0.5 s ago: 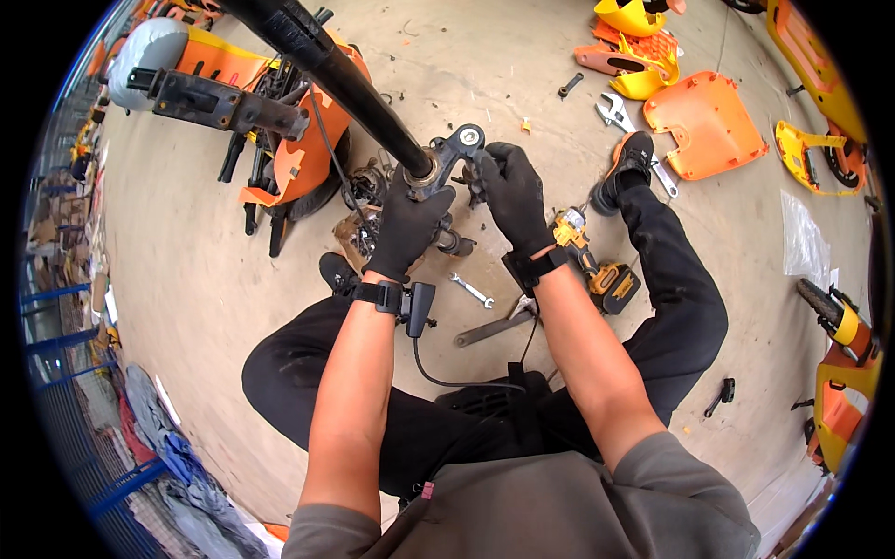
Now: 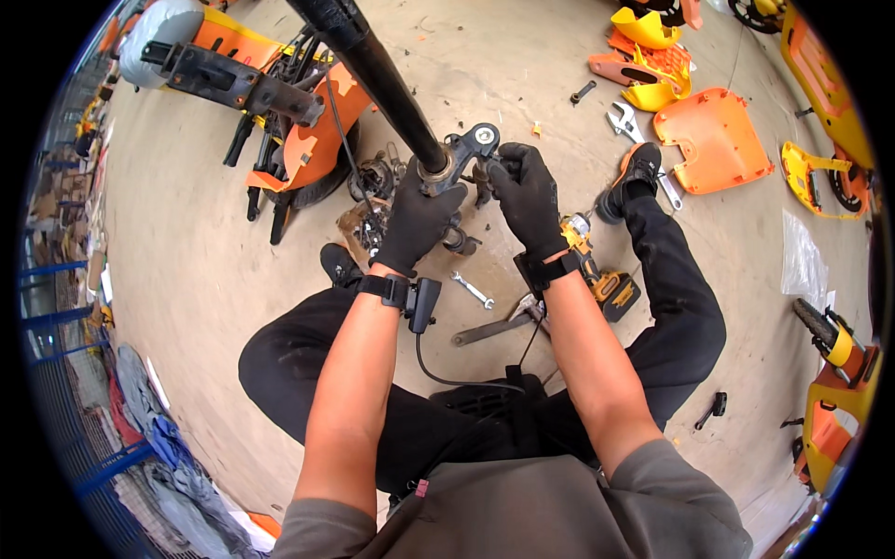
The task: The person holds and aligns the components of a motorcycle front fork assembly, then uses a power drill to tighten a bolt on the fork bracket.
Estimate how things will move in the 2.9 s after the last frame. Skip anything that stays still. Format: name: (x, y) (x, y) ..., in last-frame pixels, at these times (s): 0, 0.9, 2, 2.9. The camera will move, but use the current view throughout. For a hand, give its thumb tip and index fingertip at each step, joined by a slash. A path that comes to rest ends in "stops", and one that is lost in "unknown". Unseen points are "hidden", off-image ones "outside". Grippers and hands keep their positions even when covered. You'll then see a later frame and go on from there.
right hand: (502, 156)/(500, 160) (498, 157)/(496, 165) (497, 158)/(497, 164) (484, 182)/(483, 201)

